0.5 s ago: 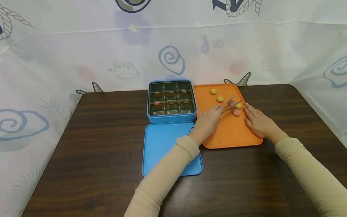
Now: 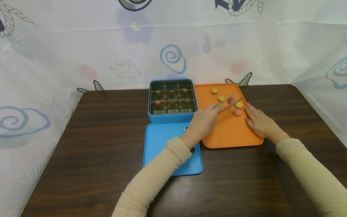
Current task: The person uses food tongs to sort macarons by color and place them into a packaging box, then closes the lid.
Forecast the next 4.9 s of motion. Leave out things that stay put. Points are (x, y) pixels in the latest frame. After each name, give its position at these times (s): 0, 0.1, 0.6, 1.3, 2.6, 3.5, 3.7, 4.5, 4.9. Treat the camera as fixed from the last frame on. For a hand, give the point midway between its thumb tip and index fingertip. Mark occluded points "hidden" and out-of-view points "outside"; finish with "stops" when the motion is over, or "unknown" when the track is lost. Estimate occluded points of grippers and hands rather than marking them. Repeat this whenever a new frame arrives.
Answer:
metal food tongs: (219, 109) (216, 107) (198, 102) (167, 103) (172, 103) (220, 114) (223, 117) (226, 117) (227, 117)
pink macaron: (232, 101) (229, 99) (212, 91) (181, 88) hidden (172, 101) stops
left hand: (215, 110) (212, 109) (193, 103) (164, 101) (170, 103) (216, 114) (220, 117) (224, 118) (224, 119)

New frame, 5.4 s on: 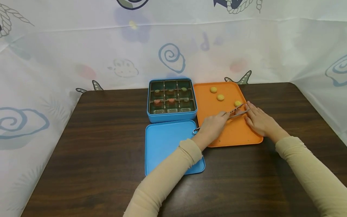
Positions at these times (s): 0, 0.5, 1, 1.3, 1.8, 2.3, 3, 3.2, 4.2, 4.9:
metal food tongs: (226, 116) (219, 112) (200, 103) (185, 100) (169, 104) (169, 104) (170, 104) (172, 103) (209, 101) (212, 102)
pink macaron: (237, 112) (232, 105) (215, 93) (200, 88) (184, 91) (183, 92) (185, 100) stops
left hand: (224, 117) (216, 113) (197, 104) (182, 100) (166, 102) (166, 103) (169, 103) (171, 101) (206, 100) (209, 98)

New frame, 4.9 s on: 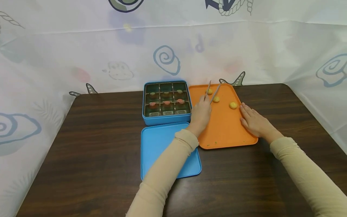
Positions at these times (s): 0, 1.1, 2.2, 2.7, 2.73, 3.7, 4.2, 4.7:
metal food tongs: (207, 102) (205, 100) (208, 96) (186, 97) (184, 97) (159, 116) (163, 115) (187, 111)
yellow macaron: (209, 92) (209, 91) (221, 84) (203, 85) (201, 85) (180, 103) hidden hidden
left hand: (204, 99) (202, 99) (205, 96) (182, 98) (180, 98) (157, 116) (162, 114) (186, 110)

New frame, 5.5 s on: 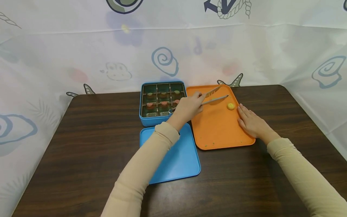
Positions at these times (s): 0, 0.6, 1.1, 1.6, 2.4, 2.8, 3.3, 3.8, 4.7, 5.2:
metal food tongs: (202, 101) (203, 102) (203, 103) (203, 103) (192, 100) (165, 103) (144, 109) (145, 111) (162, 112) (181, 112)
yellow macaron: (214, 99) (215, 100) (214, 100) (215, 101) (207, 97) (184, 95) (165, 101) (165, 103) hidden hidden
left hand: (200, 100) (202, 102) (202, 104) (203, 105) (191, 101) (165, 103) (144, 108) (145, 110) (161, 110) (180, 111)

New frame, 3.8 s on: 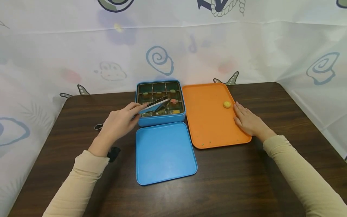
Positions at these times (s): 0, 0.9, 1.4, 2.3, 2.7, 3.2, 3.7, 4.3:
metal food tongs: (139, 111) (157, 112) (176, 111) (204, 106) (209, 106) stops
yellow macaron: (160, 103) hidden hidden (161, 113) stops
left hand: (140, 110) (156, 110) (175, 110) (202, 106) (208, 107) stops

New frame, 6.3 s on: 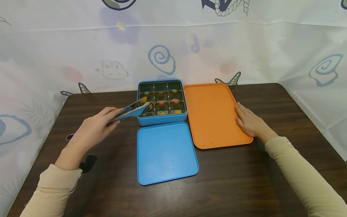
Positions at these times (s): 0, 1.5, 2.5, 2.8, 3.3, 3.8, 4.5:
metal food tongs: (115, 118) (107, 116) (98, 121) (99, 121) (99, 122) (99, 122) (99, 125)
yellow macaron: (146, 105) (148, 114) stops
left hand: (117, 116) (105, 114) (95, 119) (95, 120) (96, 121) (97, 120) (130, 138)

